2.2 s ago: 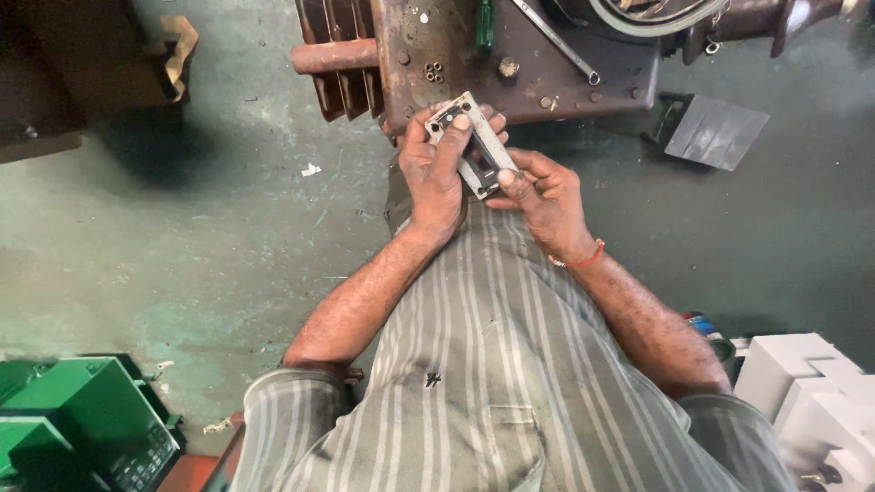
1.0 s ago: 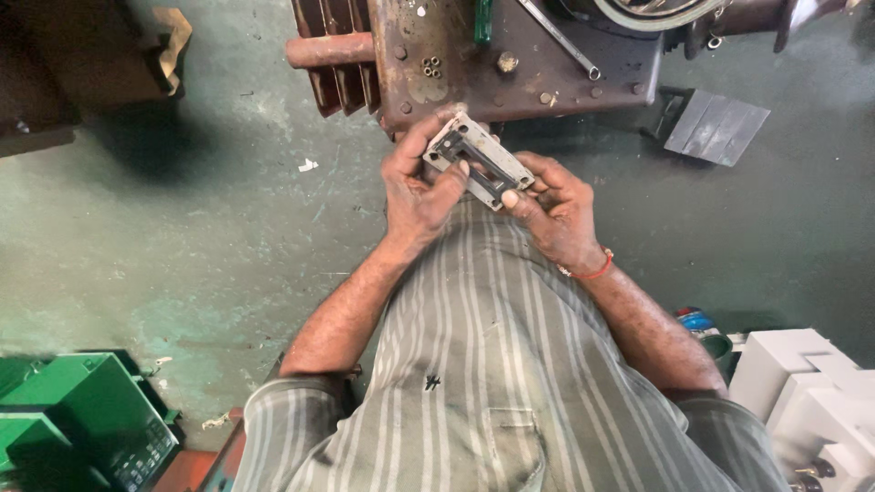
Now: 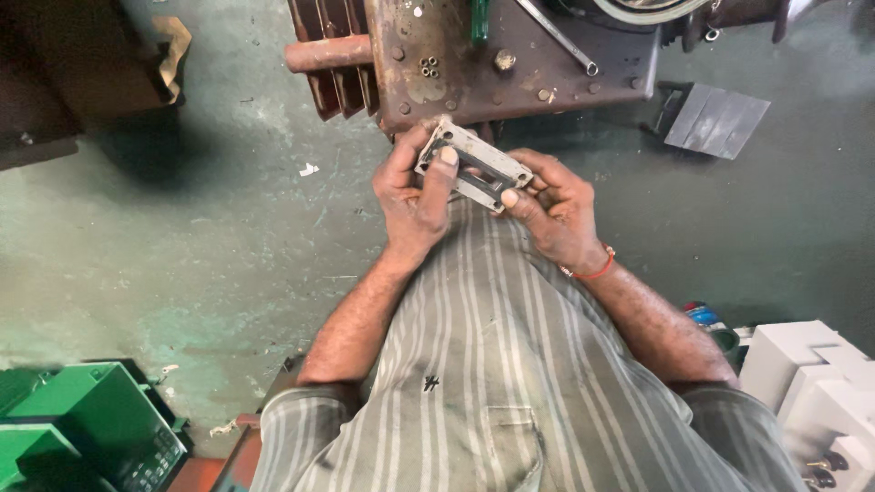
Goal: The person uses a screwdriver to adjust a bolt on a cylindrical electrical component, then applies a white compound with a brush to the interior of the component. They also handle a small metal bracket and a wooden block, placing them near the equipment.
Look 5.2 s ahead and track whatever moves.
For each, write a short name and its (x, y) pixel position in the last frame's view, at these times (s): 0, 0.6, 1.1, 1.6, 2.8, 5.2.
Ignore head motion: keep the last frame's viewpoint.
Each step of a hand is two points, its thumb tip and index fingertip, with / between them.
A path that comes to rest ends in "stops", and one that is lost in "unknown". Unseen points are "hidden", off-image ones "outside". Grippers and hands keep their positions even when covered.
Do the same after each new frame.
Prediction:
rectangular metal frame with black gasket: (473, 167) (475, 167) (475, 158) (481, 160) (485, 155) (537, 104)
left hand: (443, 154)/(442, 129) (443, 154)/(441, 127) (441, 147)/(433, 117) (469, 169)/(437, 115) (470, 159)/(463, 128) (327, 153)/(309, 131)
right hand: (506, 199)/(505, 160) (515, 184)/(490, 167) (502, 190)/(502, 142) (502, 194)/(499, 155) (511, 177)/(508, 136) outside

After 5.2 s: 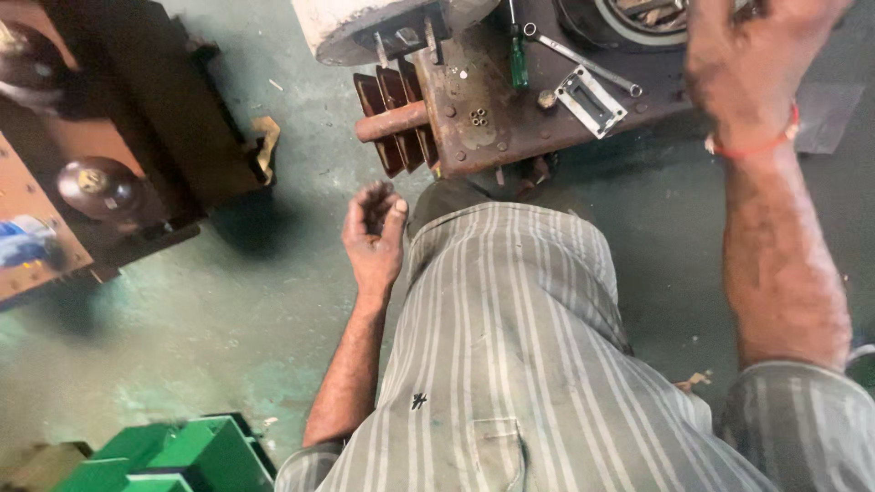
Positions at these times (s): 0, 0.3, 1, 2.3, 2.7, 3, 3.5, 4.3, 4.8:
clear plastic strip: hidden (489, 203) (461, 188) (449, 175) (353, 132) (329, 119) (384, 219) (465, 221) (406, 200)
left hand: (399, 201)/(383, 185) (396, 93)/(266, 20) (394, 42)/(228, 13) (286, 190)/(148, 94) (293, 141)/(275, 122) (311, 213)/(300, 206) (302, 218)/(294, 212) (339, 115)/(210, 35) (384, 46)/(244, 24)
right hand: outside (494, 197)/(488, 181) (463, 185)/(460, 166) (448, 182)/(450, 169) (343, 110)/(371, 112) (321, 107)/(337, 108) (367, 191)/(372, 181) (448, 208)/(457, 198) (392, 192)/(404, 174)

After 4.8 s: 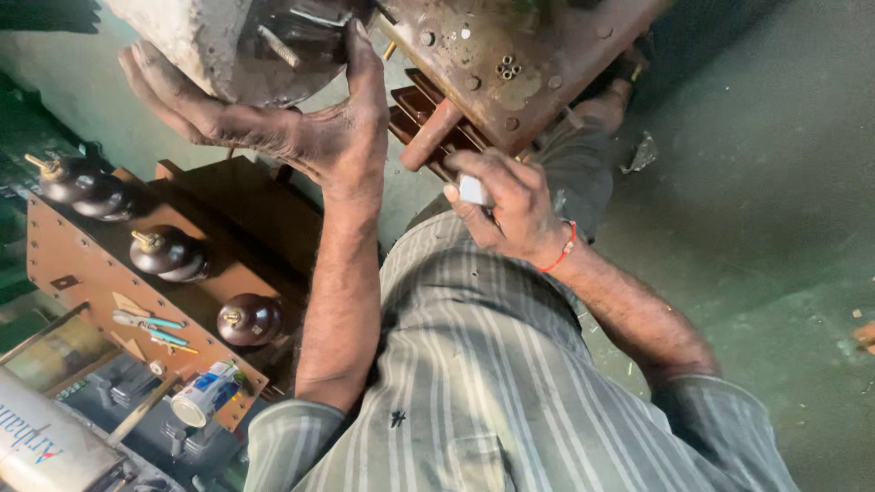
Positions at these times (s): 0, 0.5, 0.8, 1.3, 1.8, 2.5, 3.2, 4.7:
clear plastic strip: (473, 190) (487, 137) (436, 89) (357, 61) (317, 39) (269, 26) (290, 37) (289, 88)
left hand: (347, 30)/(164, 89) (395, 233)/(412, 240) (364, 227)/(360, 223) (306, 95)/(217, 52) (294, 29)/outside (215, 48)/(159, 18) (248, 44)/(161, 17) (241, 114)/(193, 106)
right hand: (453, 191)/(455, 162) (491, 173)/(486, 117) (465, 134)/(447, 93) (415, 80)/(409, 61) (380, 64)/(386, 32) (366, 69)/(393, 28) (367, 54)/(365, 38) (368, 101)/(369, 73)

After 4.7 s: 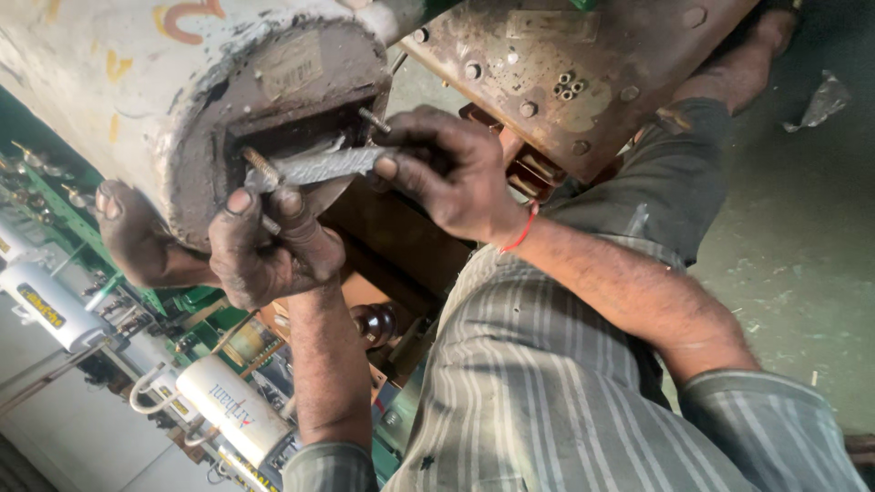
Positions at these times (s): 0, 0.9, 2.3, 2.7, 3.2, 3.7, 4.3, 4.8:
clear plastic strip: (314, 168) (350, 128) (315, 142) (320, 139) (322, 139) (311, 150) (292, 143) (450, 239)
left hand: (280, 200)/(242, 204) (311, 165)/(262, 159) (286, 169)/(250, 172) (289, 167)/(239, 176) (291, 166)/(197, 206) (281, 179)/(222, 186) (266, 169)/(201, 184) (454, 317)/(422, 280)
right hand: (387, 160)/(386, 131) (422, 118)/(405, 101) (392, 135)/(387, 109) (394, 131)/(390, 107) (391, 128)/(389, 107) (392, 134)/(389, 112) (376, 138)/(370, 131) (527, 232)/(535, 222)

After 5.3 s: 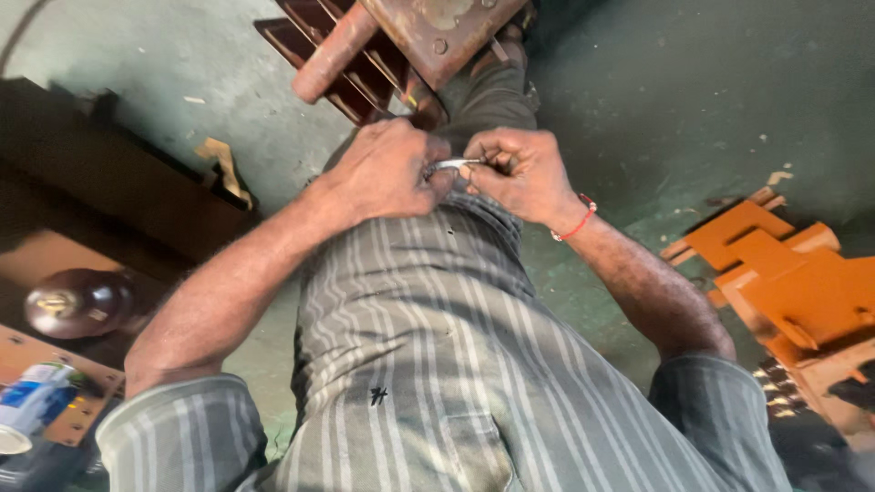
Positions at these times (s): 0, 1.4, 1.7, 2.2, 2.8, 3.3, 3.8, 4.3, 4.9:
clear plastic strip: (451, 164) (469, 189) (462, 190) hidden hidden hidden hidden (478, 167) (493, 161)
left hand: (441, 182)/(432, 173) (462, 194)/(453, 192) (457, 193)/(451, 191) (460, 187)/(448, 184) (461, 191)/(452, 192) (450, 194)/(439, 196) (448, 194)/(438, 193) (474, 171)/(466, 173) (474, 186)/(487, 166)
right hand: (468, 169)/(468, 163) (470, 196)/(479, 200) (469, 198)/(476, 201) (463, 195)/(471, 196) (458, 189)/(469, 196) (457, 195)/(468, 200) (438, 198)/(462, 193) (493, 167)/(491, 172) (554, 183)/(530, 183)

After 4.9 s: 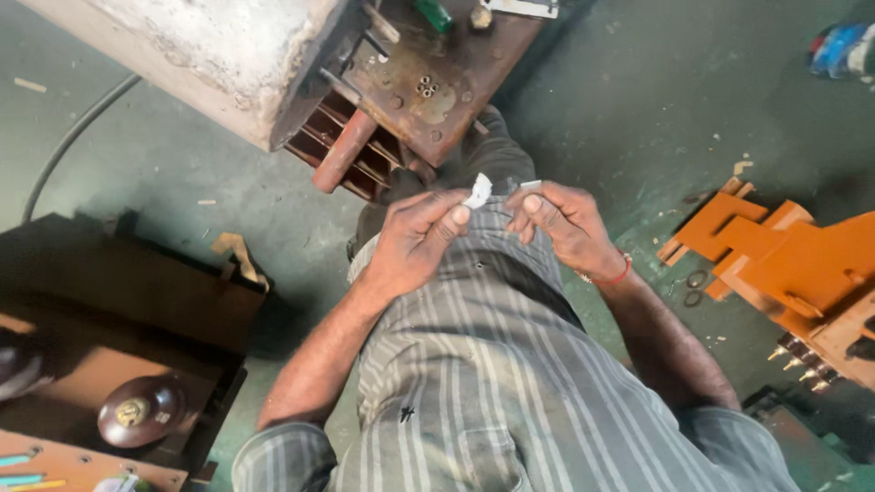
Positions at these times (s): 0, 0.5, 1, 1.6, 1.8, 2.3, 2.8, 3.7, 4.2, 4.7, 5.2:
clear plastic strip: (477, 193) (503, 181) (576, 223) (561, 216) (598, 228) (534, 218) (472, 189) (474, 183) (429, 178) (434, 141) (375, 181)
white protective film: hidden hidden hidden hidden hidden (576, 245) (657, 118) (546, 101) (546, 101) (546, 101) hidden
small plastic offcut: (529, 184) (522, 119) hidden hidden hidden hidden hidden hidden hidden hidden hidden
left hand: (466, 215)/(473, 198) (497, 213)/(504, 192) (585, 251)/(577, 215) (557, 244)/(564, 213) (576, 252)/(577, 222) (505, 206)/(530, 175) (436, 195)/(445, 160) (464, 196)/(454, 158) (411, 190)/(380, 147) (341, 189)/(318, 175) (211, 393)/(197, 401)
right hand: (532, 200)/(512, 205) (550, 206)/(534, 177) (618, 237)/(629, 237) (623, 249)/(637, 237) (630, 239)/(620, 212) (611, 261)/(615, 265) (657, 128)/(661, 76) (490, 205)/(492, 173) (445, 194)/(448, 167) (437, 178)/(438, 161) (398, 212)/(389, 197)

